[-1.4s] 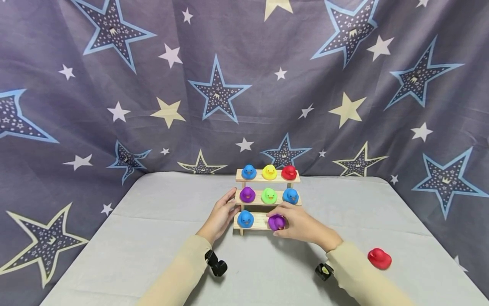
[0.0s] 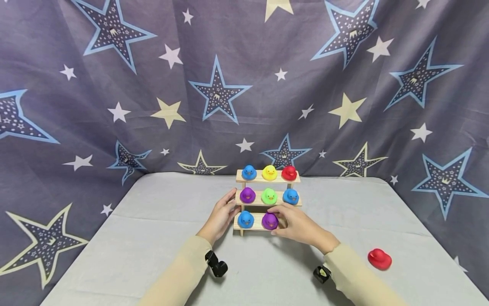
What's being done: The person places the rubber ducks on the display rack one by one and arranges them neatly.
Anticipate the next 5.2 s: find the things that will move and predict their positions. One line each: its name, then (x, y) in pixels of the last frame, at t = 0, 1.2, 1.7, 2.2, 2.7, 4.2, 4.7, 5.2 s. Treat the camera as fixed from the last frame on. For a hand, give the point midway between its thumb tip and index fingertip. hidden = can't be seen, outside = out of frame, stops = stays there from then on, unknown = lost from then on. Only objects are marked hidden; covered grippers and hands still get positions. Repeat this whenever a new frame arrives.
red rubber duck: (380, 259) (380, 259) (380, 259) (380, 259) (379, 257) (382, 249) (373, 241) (353, 235)
right hand: (265, 221) (305, 228) (335, 237) (359, 242) (362, 251) (364, 248) (355, 240) (335, 234)

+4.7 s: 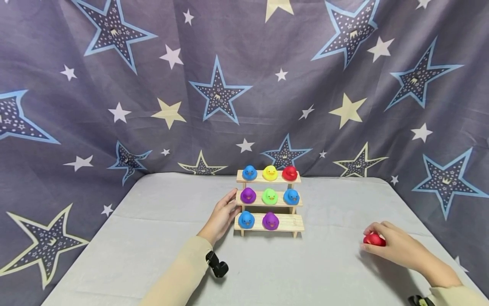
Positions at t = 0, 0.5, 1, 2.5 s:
red rubber duck: (374, 241) (354, 236) (325, 228) (294, 223)
right hand: (356, 241) (336, 235) (311, 229) (286, 225)

